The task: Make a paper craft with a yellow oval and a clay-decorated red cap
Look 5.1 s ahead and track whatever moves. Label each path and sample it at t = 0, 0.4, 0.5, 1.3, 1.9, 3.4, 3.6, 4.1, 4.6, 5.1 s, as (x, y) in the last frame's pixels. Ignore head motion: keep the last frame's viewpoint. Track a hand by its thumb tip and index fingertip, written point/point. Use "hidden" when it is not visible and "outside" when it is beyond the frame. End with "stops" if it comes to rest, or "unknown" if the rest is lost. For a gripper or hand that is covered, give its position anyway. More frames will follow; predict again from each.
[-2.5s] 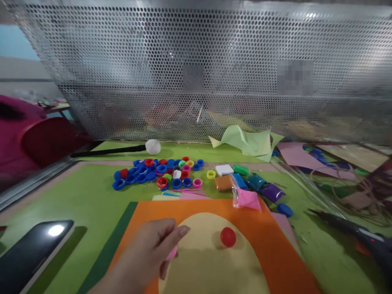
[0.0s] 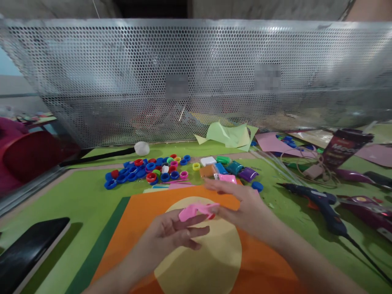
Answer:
pink clay piece: (196, 212) (199, 229) (201, 218) (197, 223) (195, 228) (202, 214) (195, 233) (199, 226) (198, 227) (188, 219)
left hand: (197, 230)/(204, 219) (205, 234)/(213, 246) (198, 226)/(208, 236) (208, 244)/(211, 228) (209, 240)/(213, 240) (201, 233)/(211, 228) (208, 251)/(213, 243) (204, 234)/(216, 235) (204, 233)/(214, 236) (186, 208)/(197, 220)
right hand: (210, 207)/(202, 187) (202, 222)/(192, 224) (209, 206)/(202, 203) (202, 221)/(195, 201) (197, 227)/(187, 220) (207, 204)/(198, 197) (199, 240)/(185, 216) (201, 223)/(192, 221) (198, 225)/(186, 220) (191, 274)/(179, 209)

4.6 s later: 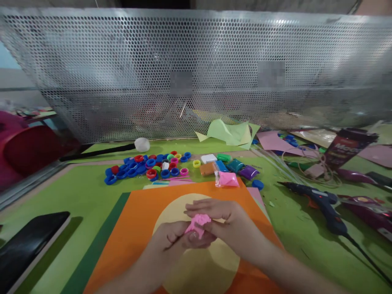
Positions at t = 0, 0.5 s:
pink clay piece: (198, 225) (188, 216)
left hand: (204, 231)/(214, 234) (186, 205)/(197, 218)
right hand: (198, 223)/(186, 218) (190, 271)/(179, 207)

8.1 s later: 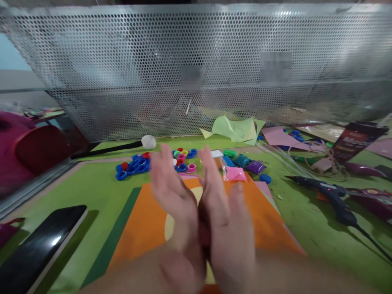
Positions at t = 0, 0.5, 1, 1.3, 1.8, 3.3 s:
pink clay piece: (205, 236) (214, 236) (215, 202) (208, 197) (202, 200) (198, 207)
left hand: (175, 169)/(163, 155) (164, 165)/(171, 152) (190, 178)/(213, 173) (191, 176)/(212, 179) (195, 189)/(204, 182) (200, 189)/(204, 191)
right hand: (221, 173)/(207, 147) (234, 181)/(225, 147) unknown

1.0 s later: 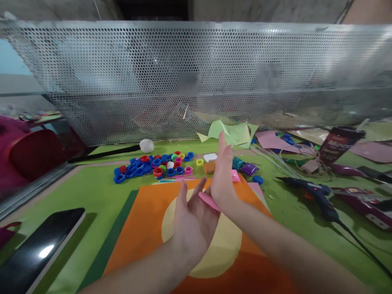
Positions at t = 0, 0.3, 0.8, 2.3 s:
pink clay piece: (209, 201) (204, 197) (198, 199) (194, 207)
left hand: (187, 179)/(209, 175) (187, 177)/(208, 180) (192, 189)/(200, 183) (196, 190)/(201, 192)

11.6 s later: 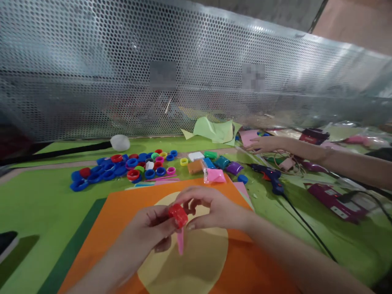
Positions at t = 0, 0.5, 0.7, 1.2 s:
red bottle cap: (178, 216) (203, 180) (206, 178) (199, 190)
left hand: (187, 218)/(184, 227) (174, 203)/(170, 199) (182, 220)/(173, 197) (176, 230)/(174, 198)
right hand: (184, 231)/(173, 208) (204, 188)/(205, 181) (206, 186)/(207, 179) (201, 196)/(200, 191)

